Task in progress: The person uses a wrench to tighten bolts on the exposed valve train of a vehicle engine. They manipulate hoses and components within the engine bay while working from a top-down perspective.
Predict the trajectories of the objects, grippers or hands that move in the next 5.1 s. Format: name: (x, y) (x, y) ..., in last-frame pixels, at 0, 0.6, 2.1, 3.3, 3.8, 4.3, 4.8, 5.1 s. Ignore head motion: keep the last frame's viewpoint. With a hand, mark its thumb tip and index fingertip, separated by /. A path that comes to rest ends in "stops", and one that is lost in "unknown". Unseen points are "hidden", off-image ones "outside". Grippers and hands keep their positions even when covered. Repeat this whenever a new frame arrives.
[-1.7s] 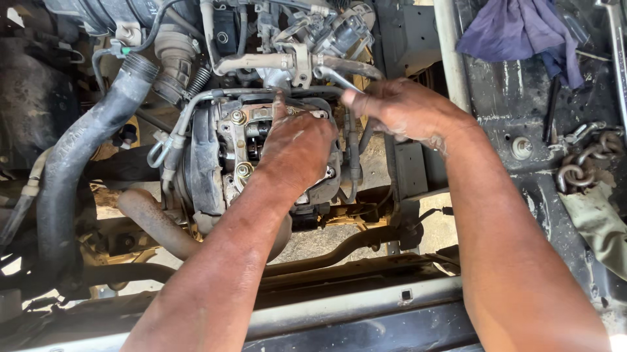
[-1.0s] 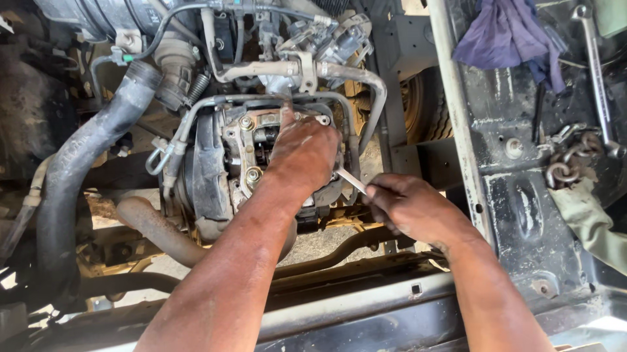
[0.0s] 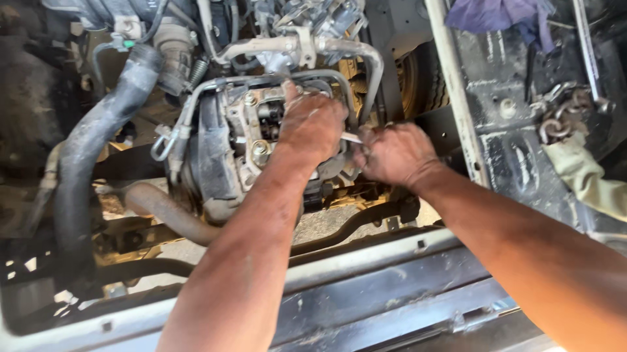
silver offset ring wrench: (357, 140) (369, 105) (347, 116) (348, 112) (348, 108) stops
left hand: (327, 129)/(336, 125) (326, 126)/(327, 124) (329, 135)/(326, 122) (343, 129)/(333, 103) (341, 136)/(337, 99) (342, 129)/(338, 96) (341, 130)/(334, 99) (336, 117)/(330, 109)
right hand: (357, 149)/(369, 140) (360, 125)/(362, 118) (342, 146)/(325, 104) (341, 132)/(325, 99) (341, 137)/(331, 94) (339, 138)/(327, 111) (345, 136)/(326, 106) (341, 141)/(328, 108)

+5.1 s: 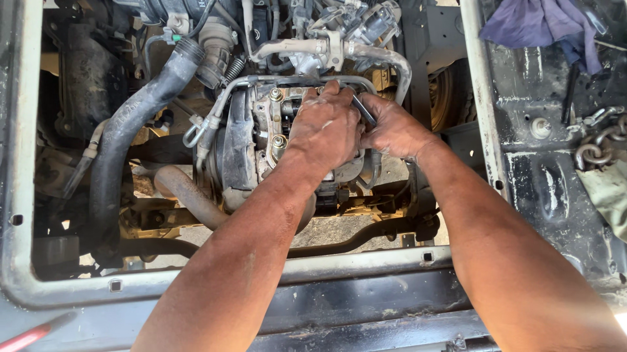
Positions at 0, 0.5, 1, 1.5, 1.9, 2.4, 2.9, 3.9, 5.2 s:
left hand: (351, 121)/(346, 114) (360, 127)/(342, 113) (348, 127)/(344, 113) (354, 130)/(342, 114) (355, 134)/(349, 111) (348, 131)/(350, 104) (344, 130)/(351, 107) (349, 131)/(348, 112) (350, 130)/(355, 102)

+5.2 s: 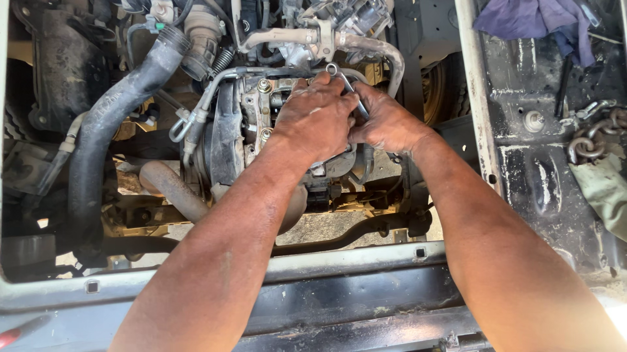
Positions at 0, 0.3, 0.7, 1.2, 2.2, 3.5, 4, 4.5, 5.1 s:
silver offset ring wrench: (360, 105) (360, 103) (359, 104) (359, 101) (360, 101) (360, 101) (360, 101) (364, 90) (379, 59)
left hand: (343, 127)/(348, 98) (358, 123)/(343, 104) (348, 121)/(336, 104) (354, 121)/(336, 104) (340, 121)/(339, 102) (352, 117)/(331, 104) (349, 123)/(329, 107) (337, 120)/(343, 78) (356, 154)/(357, 104)
right hand: (347, 141)/(339, 103) (352, 136)/(338, 98) (353, 140)/(337, 93) (354, 141)/(338, 95) (351, 143)/(334, 95) (348, 136)/(338, 95) (350, 141)/(335, 92) (352, 123)/(336, 91) (357, 83)/(357, 60)

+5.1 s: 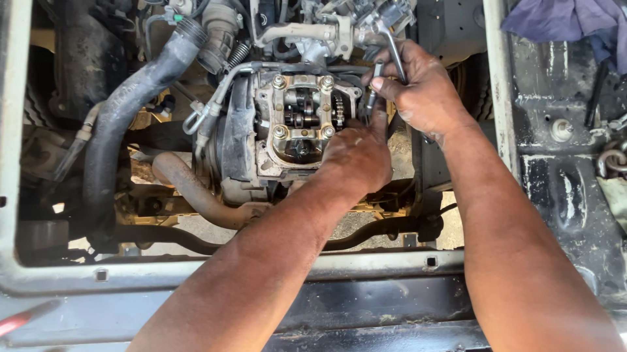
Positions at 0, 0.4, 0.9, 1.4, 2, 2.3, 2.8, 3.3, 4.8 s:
silver offset ring wrench: (398, 63) (396, 69) (403, 67) (398, 72) (397, 79) (381, 82) (365, 115) (367, 110) (367, 106)
slim metal socket bit: (374, 88) (375, 90) (380, 88) (370, 105) (370, 109) hidden hidden hidden hidden
left hand: (370, 157)/(373, 107) (367, 163)/(371, 120) (360, 170)/(372, 125) (351, 165)/(376, 129) (333, 180)/(366, 138) (330, 123)/(342, 117) (335, 135)/(330, 99) (347, 127)/(332, 69) (352, 133)/(340, 113)
right hand: (375, 86)/(375, 62) (374, 88)/(370, 39) (375, 83)/(370, 58) (368, 91)/(375, 81) (367, 92)/(377, 85) (360, 104)/(369, 94) (347, 140)/(364, 128) (347, 140)/(356, 112) (355, 144)/(351, 102)

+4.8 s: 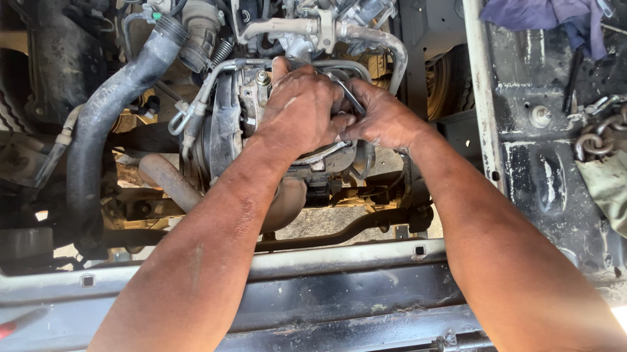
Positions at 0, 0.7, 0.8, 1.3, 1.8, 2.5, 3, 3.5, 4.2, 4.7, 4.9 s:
silver offset ring wrench: (355, 101) (356, 100) (356, 100) (355, 102) (355, 104) (363, 86) (380, 61) stops
slim metal socket bit: hidden hidden hidden hidden hidden hidden (362, 80) (363, 85) (365, 87) (360, 93) (365, 86)
left hand: (340, 130)/(327, 109) (339, 129)/(339, 110) (345, 127)/(328, 108) (347, 127)/(329, 103) (344, 127)/(334, 102) (347, 109)/(342, 102) (358, 159)/(342, 111) (360, 159)/(361, 116) (337, 142)/(356, 108) (341, 155)/(339, 144) (345, 152)/(346, 143)
right hand: (343, 140)/(338, 97) (341, 137)/(339, 102) (343, 139)/(336, 94) (345, 141)/(340, 93) (344, 145)/(340, 98) (354, 115)/(343, 84) (361, 75)/(366, 62) (360, 79)/(367, 51) stops

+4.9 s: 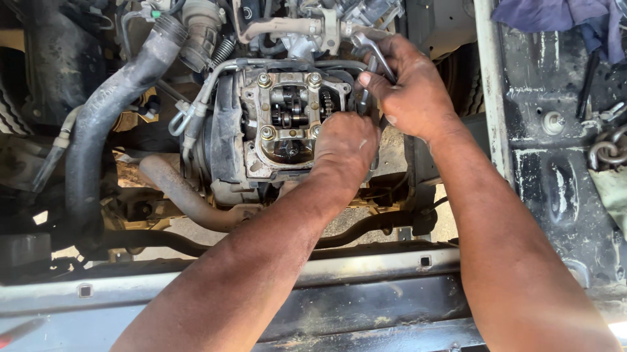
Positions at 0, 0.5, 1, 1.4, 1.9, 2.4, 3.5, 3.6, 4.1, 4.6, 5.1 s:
silver offset ring wrench: (384, 65) (413, 51) (388, 31) (402, 53) (400, 52) (409, 77) (384, 46) (382, 46) (364, 67) (373, 55) (328, 139)
slim metal socket bit: (366, 86) (390, 71) (388, 71) (386, 72) (385, 87) (395, 80) (180, 38) (189, 57) (206, 63) (228, 69) (234, 76)
left hand: (347, 154)/(347, 144) (342, 143)/(346, 131) (483, 86)/(485, 76) outside (310, 49)/(315, 31) (219, 84)/(195, 74) (181, 37)/(171, 22) (176, 36)/(176, 34) (202, 53)/(192, 44) (203, 57)/(211, 58) (211, 63)/(213, 74)
right hand: (361, 78)/(367, 48) (387, 57)/(398, 41) (392, 60)/(405, 47) (391, 58)/(402, 41) (376, 55)/(391, 33) (387, 41)/(384, 45) (345, 63)/(356, 44) (345, 59)/(359, 51) (338, 82)/(353, 78) (374, 75)/(373, 40) (309, 80)/(299, 57)

